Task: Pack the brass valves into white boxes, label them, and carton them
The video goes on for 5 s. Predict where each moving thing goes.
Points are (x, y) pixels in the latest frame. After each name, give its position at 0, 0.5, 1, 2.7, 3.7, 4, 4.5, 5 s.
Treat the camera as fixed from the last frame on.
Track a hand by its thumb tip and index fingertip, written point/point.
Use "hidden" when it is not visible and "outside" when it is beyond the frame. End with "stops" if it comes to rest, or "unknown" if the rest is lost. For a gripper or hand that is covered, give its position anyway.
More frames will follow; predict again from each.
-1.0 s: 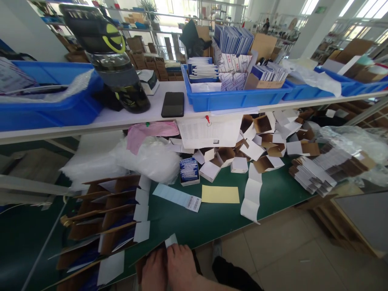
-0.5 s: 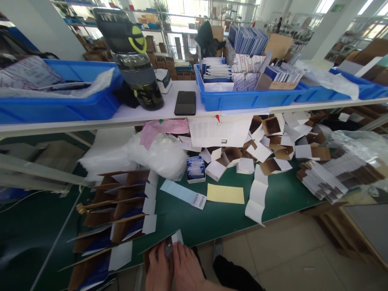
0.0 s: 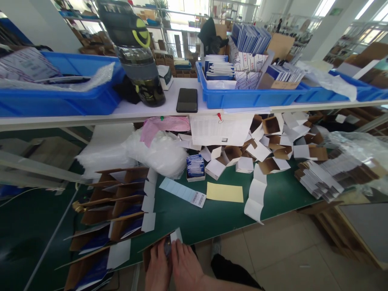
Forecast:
small white cardboard box: (168, 247) (167, 245) (167, 244) (163, 251) (190, 240) (190, 243) (193, 244) (195, 248)
right hand: (175, 268)/(173, 243) (173, 265)/(173, 241) (170, 261)/(171, 241) (167, 261)/(169, 245) unknown

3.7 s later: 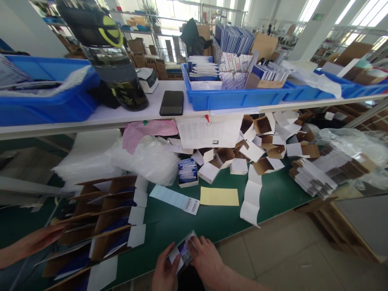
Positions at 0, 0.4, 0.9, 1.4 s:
small white cardboard box: (182, 253) (182, 257) (185, 258) (187, 262)
left hand: (179, 255)/(173, 246) (178, 257)/(178, 247) (171, 275)/(183, 254) (187, 284)/(183, 255)

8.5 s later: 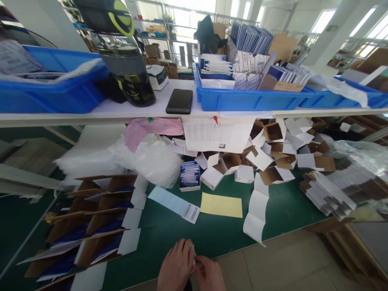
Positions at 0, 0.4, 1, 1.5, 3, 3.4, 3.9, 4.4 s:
small white cardboard box: (190, 259) (187, 262) (197, 253) (185, 259) stops
blue barcode label strip: (174, 204) (174, 204) (173, 206) (163, 206) (184, 207) (178, 209) stops
brass valve with black actuator and cord: (50, 217) (50, 217) (50, 217) (50, 217) (50, 217) (50, 217) (18, 262) outside
left hand: (188, 252)/(193, 245) (185, 259)/(185, 247) (197, 273)/(196, 239) (152, 270)/(154, 258) (128, 290)/(134, 276) outside unknown
right hand: (193, 265)/(192, 260) (196, 265)/(194, 262) (188, 206)/(191, 201) (175, 213)/(179, 213) (184, 223)/(188, 211) (174, 250)/(185, 235) unknown

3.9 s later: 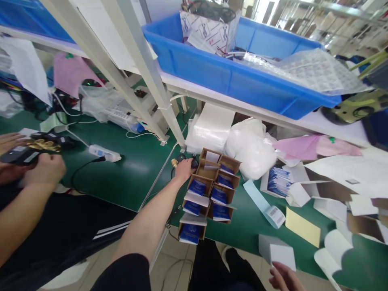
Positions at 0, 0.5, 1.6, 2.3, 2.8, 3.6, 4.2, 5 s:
brass valve with black actuator and cord: (186, 192) (190, 245) outside outside outside outside outside outside

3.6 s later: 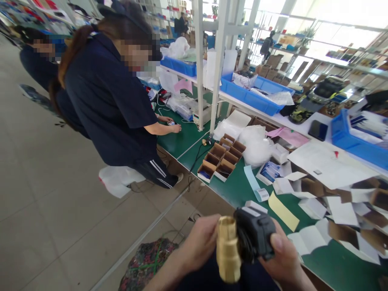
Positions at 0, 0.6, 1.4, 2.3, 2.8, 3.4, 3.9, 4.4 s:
brass valve with black actuator and cord: (244, 240) (259, 216) (270, 228) (263, 229) (268, 215) (269, 219) (259, 249) (243, 237)
left hand: (226, 234)/(224, 243) (237, 252)/(236, 254) (256, 239)/(252, 249) outside (253, 248)/(253, 253) (255, 253)/(256, 258) (255, 259)/(248, 236) (232, 210)/(227, 208)
right hand: (266, 235)/(244, 216) (266, 233)/(265, 212) (295, 233)/(272, 218) (275, 224)/(261, 222) (282, 223)/(272, 213) (287, 228)/(275, 214) (275, 249)/(260, 241) (255, 236)/(245, 224)

